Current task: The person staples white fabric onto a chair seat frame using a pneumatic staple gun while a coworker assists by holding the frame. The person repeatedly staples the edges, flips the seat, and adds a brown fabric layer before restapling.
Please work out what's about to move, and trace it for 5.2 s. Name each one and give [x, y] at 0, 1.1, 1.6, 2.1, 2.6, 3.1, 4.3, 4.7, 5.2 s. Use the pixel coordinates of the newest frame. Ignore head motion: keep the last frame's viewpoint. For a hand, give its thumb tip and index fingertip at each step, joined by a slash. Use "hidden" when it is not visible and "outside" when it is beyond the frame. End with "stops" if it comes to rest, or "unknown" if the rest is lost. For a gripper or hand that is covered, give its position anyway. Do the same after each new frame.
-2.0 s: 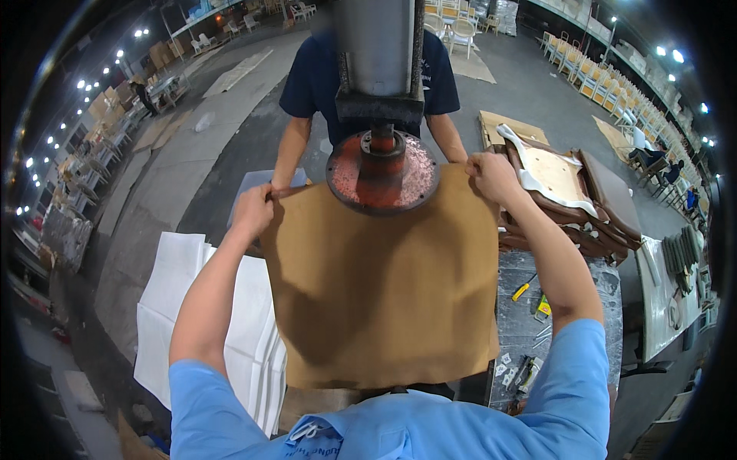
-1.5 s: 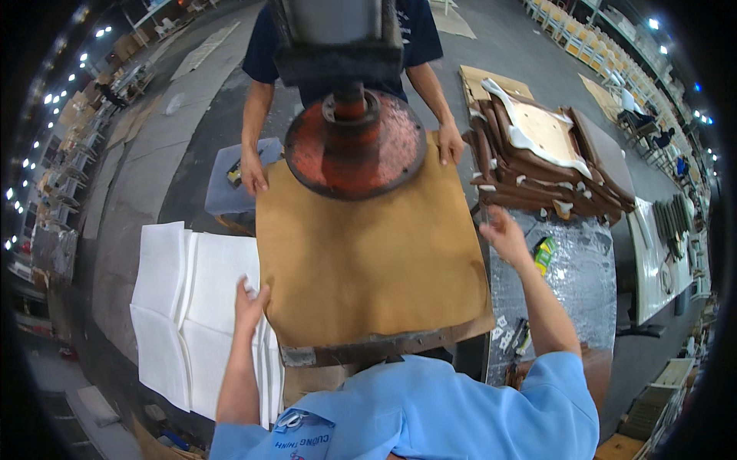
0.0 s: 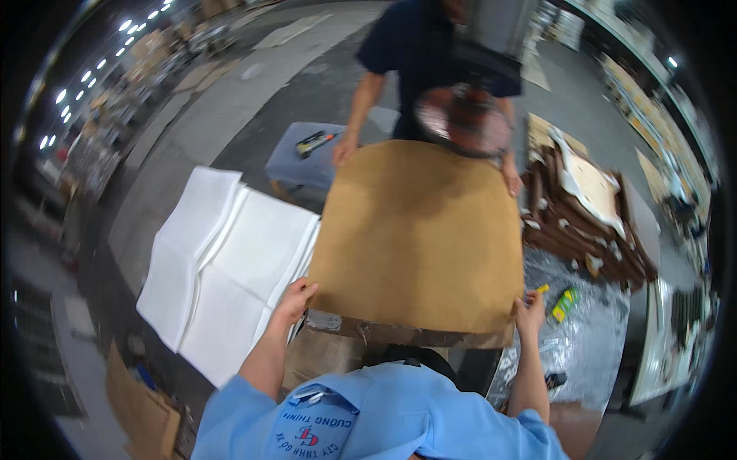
tan-backed leather cover sheet: [417, 239] [385, 229] stops
plywood seat with white padding: [225, 328] [225, 328] [225, 328] [225, 328] [223, 330] [219, 327] [131, 292] [138, 277] [152, 299]
left hand: [322, 279]/[324, 276] [265, 327]/[258, 324] [241, 336]/[231, 329] [255, 347]/[243, 329] [248, 340]/[236, 325] [241, 335]/[232, 320] [95, 284]/[90, 280] [74, 301]/[69, 288] [101, 310]/[96, 293]
right hand: [522, 293]/[528, 291] [402, 336]/[415, 323] [405, 317]/[415, 313] [399, 310]/[409, 305] [398, 308]/[409, 302] [392, 336]/[403, 330] [312, 374]/[318, 370] [202, 149]/[204, 131] [211, 327]/[203, 300]

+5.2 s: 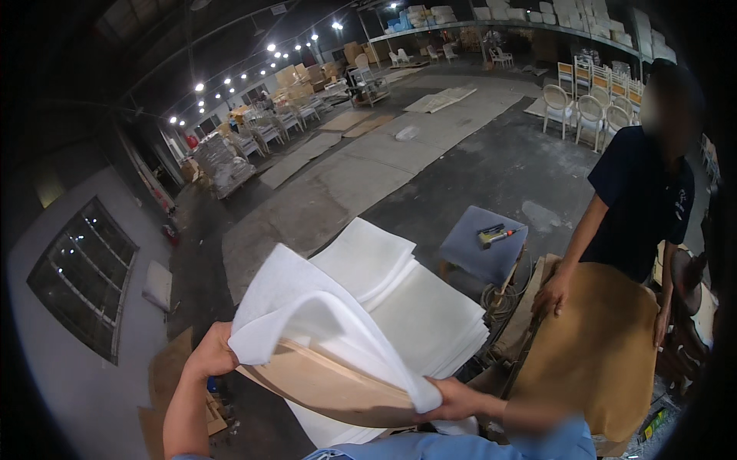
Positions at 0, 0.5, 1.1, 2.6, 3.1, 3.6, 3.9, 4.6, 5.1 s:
plywood seat with white padding: [328, 362] [262, 239] [522, 312] [615, 356] [612, 357] [609, 360] stops
left hand: [263, 363]/[260, 339] [100, 204]/[89, 161] [376, 315]/[411, 290] [547, 358]/[543, 353] [542, 370]/[531, 356] [531, 387]/[520, 362] [516, 375]/[505, 360] [519, 406]/[524, 406] [518, 420]/[521, 420]
right hand: [416, 419]/[407, 387] [401, 284]/[392, 246] [605, 349]/[602, 346] [641, 395]/[643, 388] [634, 400]/[638, 397] [630, 404]/[639, 401] [637, 402]/[636, 402] [595, 442]/[591, 439] [596, 442]/[591, 441]

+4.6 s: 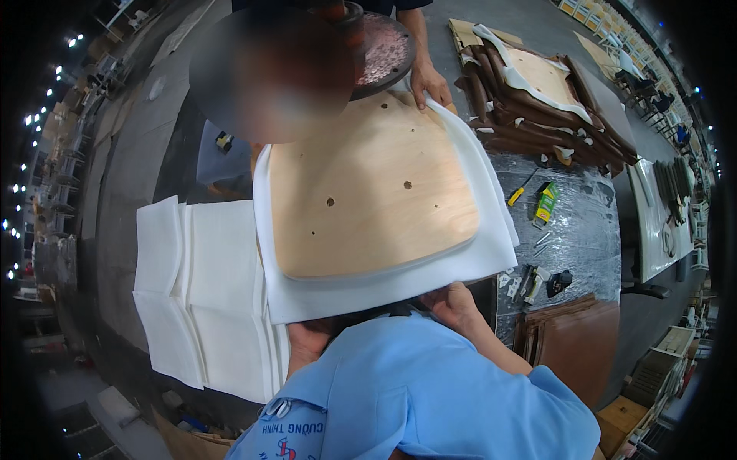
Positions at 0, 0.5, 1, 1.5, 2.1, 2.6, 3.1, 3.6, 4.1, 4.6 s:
tan-backed leather cover sheet: hidden hidden [257, 272] [450, 107] [451, 112] [456, 115] [461, 120] [462, 135] [462, 149] [453, 154]
left hand: [296, 294]/[309, 286] [306, 308]/[316, 302] [258, 254]/[261, 252] [254, 229]/[257, 237] [257, 231]/[259, 235] [262, 235]/[263, 240] [261, 226]/[269, 235] [254, 226]/[265, 236] [261, 227]/[264, 239] [267, 226]/[271, 243]
right hand: [438, 273]/[431, 271] [442, 271]/[436, 270] [494, 195]/[489, 193] [464, 182]/[466, 185] [465, 184]/[468, 188] [484, 209]/[479, 213] [477, 197]/[474, 193] [469, 196]/[467, 194] [468, 191]/[471, 194] [469, 190]/[479, 204]

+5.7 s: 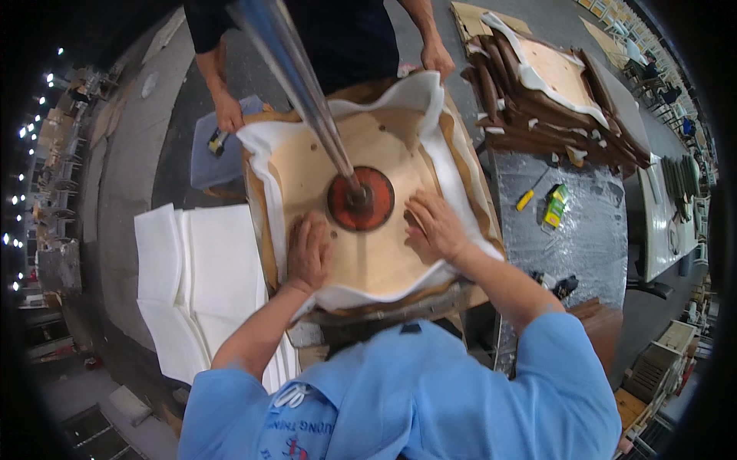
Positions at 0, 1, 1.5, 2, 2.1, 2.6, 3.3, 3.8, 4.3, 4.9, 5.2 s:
tan-backed leather cover sheet: [470, 172] [340, 304] [348, 296] [348, 305] [353, 300] [354, 290] [359, 288] [347, 291] [360, 290] [374, 288] [393, 277]
left hand: [329, 243]/[323, 218] [322, 290]/[339, 300] [324, 281]/[339, 292] [341, 292]/[351, 298] [347, 286]/[354, 294] [341, 278]/[347, 296] [345, 286]/[353, 297] [328, 277]/[343, 304] [363, 279]/[373, 294] [362, 279]/[377, 303] [366, 276]/[384, 294]
right hand: [408, 226]/[407, 203] [349, 310]/[354, 294] [356, 297]/[367, 288] [364, 305]/[362, 301] [361, 308]/[361, 301] [357, 304]/[372, 291] [374, 296]/[374, 290] [327, 304]/[325, 296] [375, 296]/[373, 288] [380, 295]/[384, 286] [400, 284]/[408, 273]

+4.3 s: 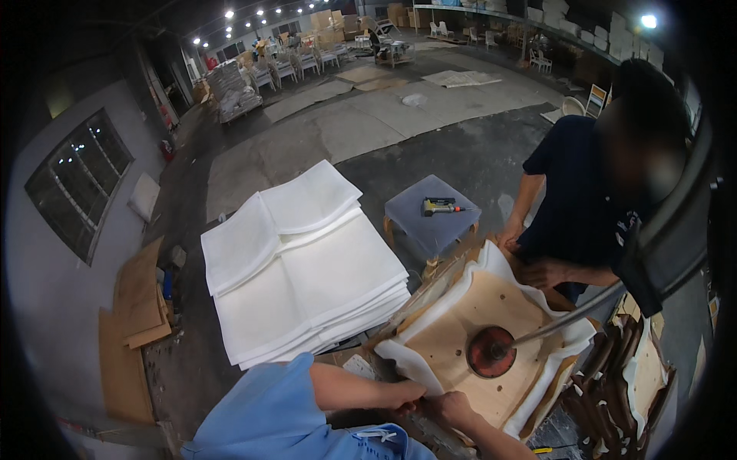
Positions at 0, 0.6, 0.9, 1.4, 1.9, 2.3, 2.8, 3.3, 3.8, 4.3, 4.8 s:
tan-backed leather cover sheet: [417, 397] [427, 406] [442, 412] [439, 412] [433, 419] [443, 433] [443, 430] [437, 424] [441, 427] [439, 425] [426, 426]
left hand: [427, 393]/[421, 408] [435, 393]/[422, 415] [437, 394]/[431, 414] [447, 400]/[439, 425] [440, 410]/[430, 428] [442, 418]/[432, 432] [453, 416]/[448, 441] [454, 422]/[447, 441] [457, 424]/[456, 446] [475, 430]/[471, 448] [469, 430]/[468, 453]
right hand: [423, 410]/[424, 404] [429, 412]/[434, 410] [444, 420]/[454, 419] [444, 422]/[448, 422] [438, 427]/[443, 425] [461, 445]/[468, 439] [462, 438]/[467, 439] [460, 441]/[464, 441] [483, 447]/[490, 449] [491, 445]/[493, 445] [551, 433]/[556, 430]

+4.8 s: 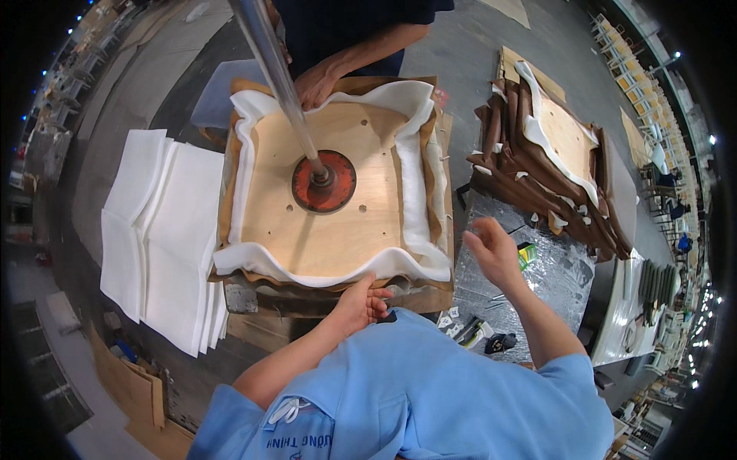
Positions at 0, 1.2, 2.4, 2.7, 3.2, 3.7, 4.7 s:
tan-backed leather cover sheet: [334, 289] [350, 253] [348, 266] stops
pneumatic staple gun: [472, 333] [472, 333] [427, 314] [427, 296] [412, 296] [423, 305] [454, 314]
strip of staples: hidden [496, 308] [496, 308] [496, 308] [496, 308] [496, 308] [496, 382]
left hand: [370, 271]/[389, 296] [367, 278]/[377, 252] [439, 351]/[447, 341] [409, 374]/[429, 334] [424, 341]/[438, 328] [444, 335]/[450, 318] [465, 362]/[483, 343]
right hand: [466, 234]/[472, 227] [456, 352]/[456, 353] [489, 321]/[459, 308] [476, 302]/[444, 297] [459, 284]/[425, 282] [484, 303]/[488, 311] [486, 380]/[496, 375]

